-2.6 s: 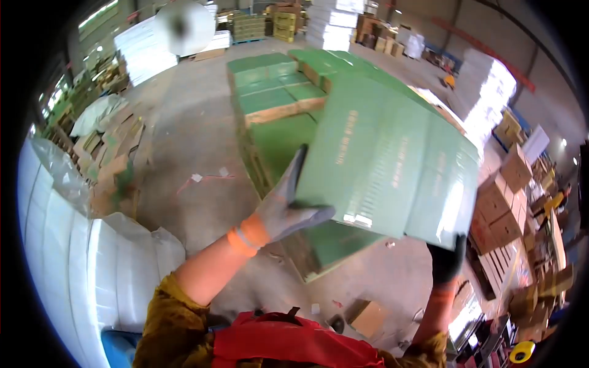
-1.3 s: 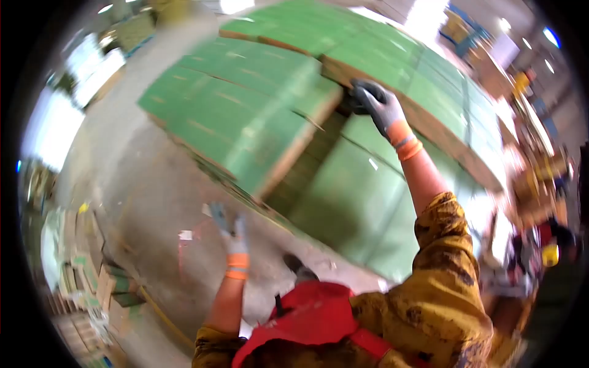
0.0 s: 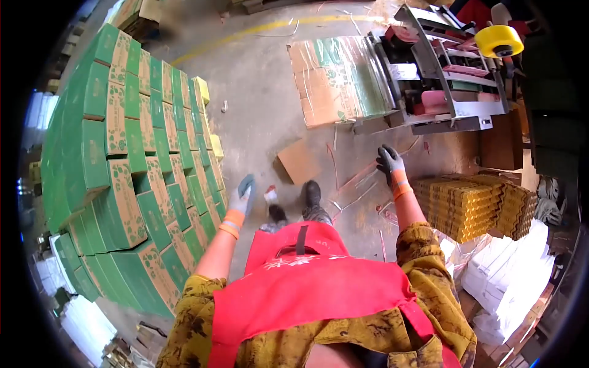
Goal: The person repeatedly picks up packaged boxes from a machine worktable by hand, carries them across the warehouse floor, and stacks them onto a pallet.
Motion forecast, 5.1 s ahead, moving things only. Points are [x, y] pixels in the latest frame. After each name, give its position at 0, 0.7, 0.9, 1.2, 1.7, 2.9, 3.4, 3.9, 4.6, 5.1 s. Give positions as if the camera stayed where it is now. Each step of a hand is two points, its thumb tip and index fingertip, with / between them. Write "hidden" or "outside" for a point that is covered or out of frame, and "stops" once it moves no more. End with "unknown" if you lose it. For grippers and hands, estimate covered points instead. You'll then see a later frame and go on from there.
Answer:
green carton: [297, 162] [299, 162] [269, 150] [222, 136] [208, 123] [97, 195] [94, 313] [83, 299] stops
green carton: hidden hidden hidden [384, 68] [384, 68] [176, 70] [71, 273] [67, 266] hidden hidden
green carton: hidden hidden hidden hidden hidden hidden hidden hidden [327, 80] [272, 83]
green carton: hidden hidden hidden hidden hidden hidden hidden hidden [388, 48] [395, 66]
left hand: [252, 189]/[251, 184] [279, 160]/[284, 159] [245, 163]/[258, 156] [190, 168]/[202, 156] [197, 161]/[201, 151] [114, 261]/[103, 244] [109, 328]/[107, 322] [101, 317]/[101, 310] [275, 83]/[269, 71] [247, 90]/[248, 94]
right hand: [379, 152]/[379, 148] [304, 141]/[306, 141] [289, 138]/[285, 138] [255, 140]/[254, 136] [235, 129]/[253, 85] [219, 102]/[231, 57] [61, 259]/[63, 249] [67, 269]/[58, 262] [303, 125]/[308, 92] [374, 101]/[383, 72]

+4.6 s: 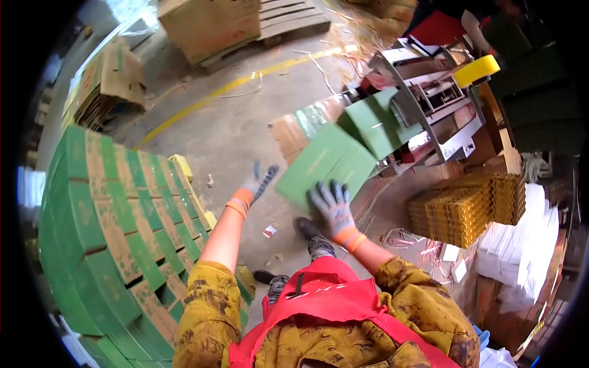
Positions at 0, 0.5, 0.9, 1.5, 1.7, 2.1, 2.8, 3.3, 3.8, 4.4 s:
green carton: [326, 170] [258, 186] [290, 177] outside outside outside hidden hidden hidden hidden
green carton: [379, 122] [383, 131] [369, 171] outside outside outside hidden hidden hidden hidden
green carton: hidden hidden hidden hidden hidden hidden [374, 125] [323, 175] [259, 174] [247, 221]
green carton: hidden hidden hidden hidden hidden hidden hidden [403, 113] [382, 135] [331, 184]
left hand: [271, 178]/[260, 163] [250, 199]/[249, 198] [278, 195]/[269, 189] outside outside outside [215, 297]/[192, 272] [313, 176]/[302, 175] [261, 183]/[257, 186] [237, 289]/[223, 277]
right hand: [313, 221]/[312, 189] [371, 174]/[375, 143] [390, 189]/[390, 176] outside outside [122, 362]/[110, 356] [332, 153]/[358, 121] [357, 212]/[347, 194] [374, 185]/[371, 160] [378, 184]/[365, 160]

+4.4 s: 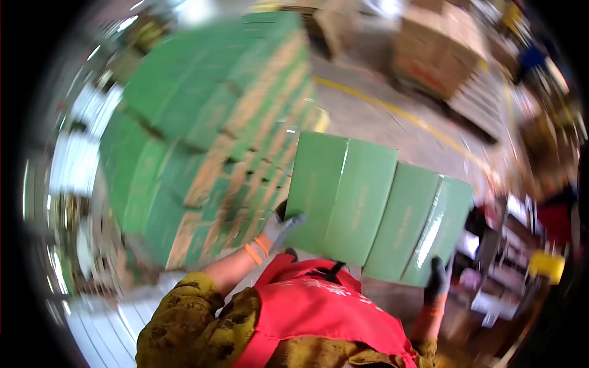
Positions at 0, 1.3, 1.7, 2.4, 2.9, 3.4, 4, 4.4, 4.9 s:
green carton: [339, 198] [159, 236] stops
green carton: [419, 228] [173, 183] stops
green carton: hidden [459, 237] [459, 237] [459, 237] [424, 219] [417, 207] [257, 175] [82, 212] [89, 153]
green carton: hidden hidden hidden hidden [471, 244] [467, 237] [394, 188] [88, 140] [97, 108]
left hand: [297, 218]/[296, 203] [172, 279]/[181, 278] [256, 239]/[261, 245] [366, 207]/[373, 205] [393, 204]/[388, 202] [401, 197]/[397, 191] [179, 243]/[172, 201] [80, 260]/[76, 249] [88, 182]/[81, 182]
right hand: [435, 260]/[441, 242] [222, 185]/[222, 172] [387, 272]/[383, 269] [440, 278]/[435, 271] [453, 271]/[451, 264] [460, 252]/[457, 245] [379, 233]/[363, 211] [80, 197]/[97, 178] [89, 127]/[95, 128]

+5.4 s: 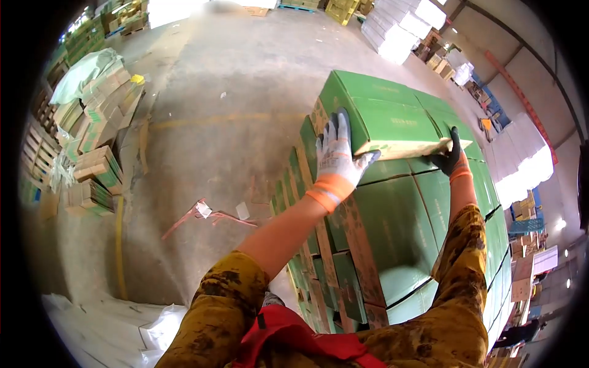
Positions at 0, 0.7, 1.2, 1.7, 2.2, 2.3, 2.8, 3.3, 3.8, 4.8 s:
green carton: [377, 115] [370, 100] stops
green carton: hidden outside outside outside outside outside hidden [449, 321] [432, 215] hidden
green carton: hidden hidden outside outside outside hidden hidden [504, 274] [479, 196] hidden
left hand: [376, 153]/[337, 111] [257, 354]/[258, 352] outside outside outside outside unknown
right hand: [453, 132]/[439, 138] outside outside outside outside outside unknown

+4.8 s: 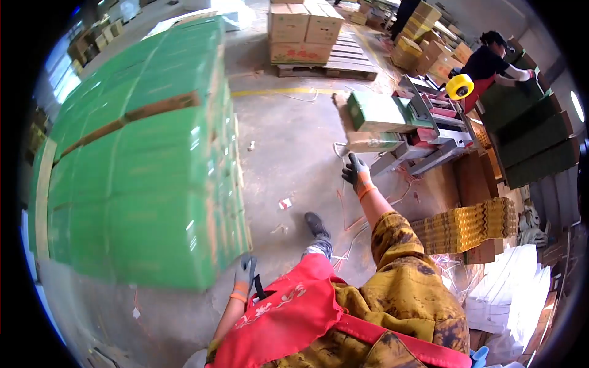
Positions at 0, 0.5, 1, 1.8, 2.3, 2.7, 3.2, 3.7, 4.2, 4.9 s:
green carton: [375, 111] [368, 92] [370, 82] [44, 256] hidden [44, 228] stops
green carton: [416, 114] [401, 99] [405, 83] [75, 78] [35, 175] [44, 165] [53, 155] stops
left hand: [250, 258]/[252, 253] [340, 110]/[336, 115] [340, 99]/[328, 95] unknown
right hand: [352, 153]/[350, 156] [405, 120]/[396, 121] [397, 116]/[391, 116] [137, 57]/[131, 84] [39, 169]/[44, 178] [47, 160]/[54, 164] [59, 157]/[70, 156] [333, 183]/[349, 169] [394, 158]/[397, 160] [403, 141]/[400, 143]

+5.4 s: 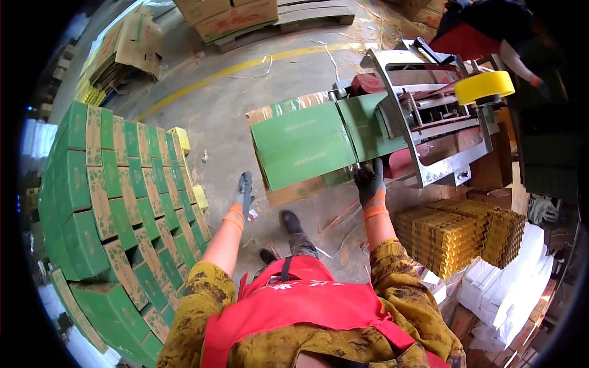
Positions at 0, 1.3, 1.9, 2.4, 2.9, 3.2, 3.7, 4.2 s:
green carton: [302, 145] [225, 160] [93, 348] [101, 346] [97, 357] hidden hidden hidden
green carton: [373, 127] [299, 135] [56, 292] [70, 304] [71, 325] hidden hidden hidden
green carton: hidden hidden hidden hidden hidden [307, 150] [307, 150] [274, 150]
green carton: hidden hidden hidden hidden hidden hidden [373, 127] [354, 130]
left hand: [246, 175]/[246, 174] [196, 189]/[182, 178] outside/[109, 364] [110, 359]/[111, 354] outside [107, 305]/[109, 283] [249, 166]/[250, 168] [239, 165]/[243, 163]
right hand: [379, 163]/[369, 160] [313, 157]/[298, 152] [69, 301]/[70, 290] [74, 316]/[79, 306] [79, 290]/[83, 283] [208, 208]/[211, 210] [366, 164]/[358, 163] [354, 149]/[344, 145]

